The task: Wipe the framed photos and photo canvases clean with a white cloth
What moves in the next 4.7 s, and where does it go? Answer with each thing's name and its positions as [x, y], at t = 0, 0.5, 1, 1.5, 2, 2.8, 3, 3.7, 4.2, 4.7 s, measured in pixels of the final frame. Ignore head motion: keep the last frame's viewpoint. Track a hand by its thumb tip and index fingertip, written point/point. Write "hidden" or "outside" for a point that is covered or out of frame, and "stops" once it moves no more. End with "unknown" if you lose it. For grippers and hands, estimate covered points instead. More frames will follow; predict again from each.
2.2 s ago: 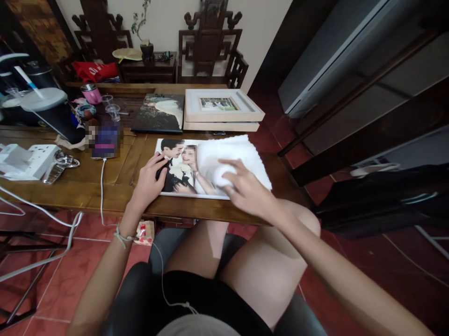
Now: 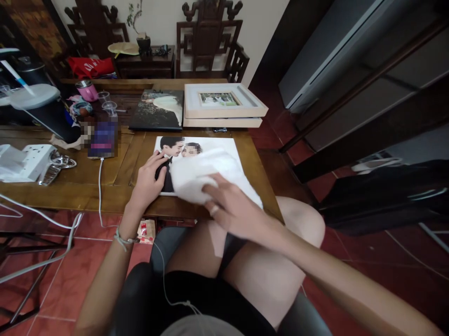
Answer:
white cloth: [210, 176] [199, 146] [231, 171] [186, 171] [225, 151] [231, 136] [238, 167] [222, 135] [232, 193] [216, 148]
left hand: [166, 167]/[172, 160] [166, 168]/[171, 157] [166, 167]/[170, 157] [145, 159]/[154, 141] [169, 168]/[172, 157] stops
right hand: [206, 200]/[200, 205] [185, 161]/[180, 160] [240, 191]/[246, 203] [180, 199]/[173, 203] [214, 161]/[211, 167] [229, 147]/[230, 151] [234, 194]/[233, 200] [227, 137]/[224, 144] [240, 221]/[234, 231] [199, 163]/[193, 161]

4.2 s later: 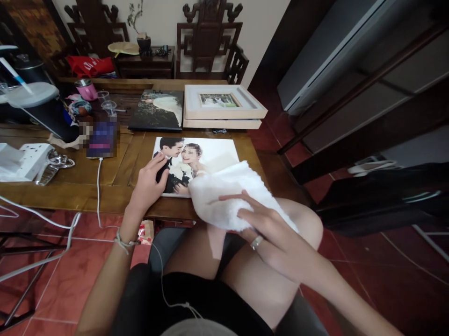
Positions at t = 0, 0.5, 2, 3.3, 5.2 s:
white cloth: [232, 195] [215, 149] hidden [208, 166] [247, 163]
left hand: [169, 170]/[172, 159] [168, 170]/[172, 161] [168, 170]/[171, 159] [107, 139]/[125, 119] [166, 173]/[159, 159]
right hand: [239, 223]/[233, 233] [199, 165]/[192, 162] unknown

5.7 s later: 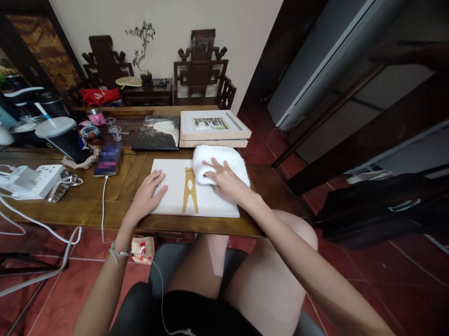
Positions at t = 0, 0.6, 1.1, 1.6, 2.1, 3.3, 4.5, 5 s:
white cloth: [220, 165] [223, 173] [230, 192] [221, 164] [233, 213] [222, 178] [203, 175] [201, 188]
right hand: [222, 183]/[203, 178] [217, 192]/[209, 192] [231, 216]/[220, 218] [213, 178]/[205, 176] [245, 250]/[233, 256] [219, 190]/[214, 193] [190, 194]/[179, 188] [203, 211]/[187, 209]

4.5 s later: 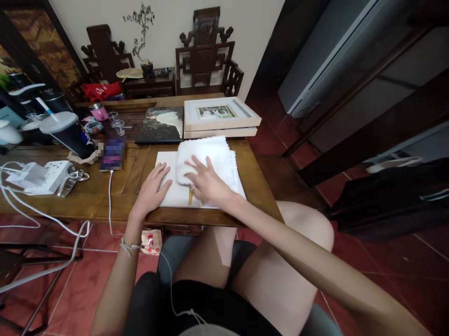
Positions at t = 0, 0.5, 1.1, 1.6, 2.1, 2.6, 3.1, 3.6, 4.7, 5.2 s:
white cloth: [208, 166] [206, 179] [205, 190] [198, 160] [202, 203] [190, 162] [192, 177] [178, 157] [223, 151] [228, 163]
left hand: [171, 180]/[172, 168] [168, 179]/[172, 169] [164, 179]/[171, 170] [164, 179]/[170, 170] [164, 179]/[170, 169] [156, 171]/[161, 161] [161, 174]/[166, 167] [164, 179]/[169, 171] stops
right hand: [195, 186]/[184, 180] [210, 203]/[192, 200] [193, 220]/[181, 216] [190, 176]/[179, 173] [199, 236]/[181, 237] [173, 179]/[168, 173] [193, 199]/[184, 202] [164, 164]/[160, 166] [215, 170]/[208, 170] unknown

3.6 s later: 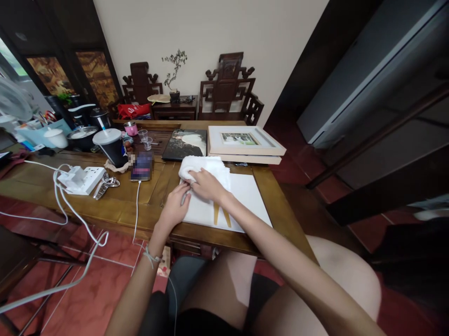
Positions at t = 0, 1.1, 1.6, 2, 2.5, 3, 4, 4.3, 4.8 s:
white cloth: [205, 175] [250, 175] [256, 188] [261, 197] [224, 155] [244, 172] [260, 195] [270, 221] [258, 187]
left hand: [190, 194]/[195, 187] [192, 194]/[194, 187] [193, 194]/[195, 186] [193, 193]/[195, 184] [193, 193]/[195, 185] [193, 193]/[195, 185] [194, 193]/[195, 184] [193, 192]/[195, 188] [195, 202]/[195, 187]
right hand: [191, 179]/[186, 181] [241, 192]/[232, 191] unknown

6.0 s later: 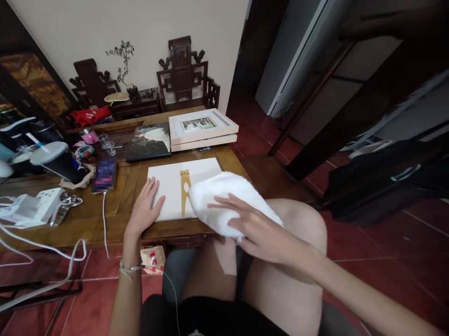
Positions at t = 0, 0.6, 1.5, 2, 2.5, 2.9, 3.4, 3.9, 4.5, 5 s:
white cloth: [228, 203] [196, 186] [186, 200] [173, 167] [214, 161] [226, 194] [215, 170] [217, 172] [233, 207] [212, 161]
left hand: [164, 197]/[162, 182] [160, 191]/[162, 179] [136, 181]/[147, 171] [162, 190]/[164, 180] stops
right hand: [240, 234]/[226, 238] [190, 216]/[180, 213] [178, 234]/[170, 231] [158, 173]/[156, 174] [207, 175]/[203, 178] [232, 219]/[224, 223] [214, 190]/[205, 192] [218, 185]/[213, 189] [243, 237]/[230, 243] [204, 176]/[198, 175]

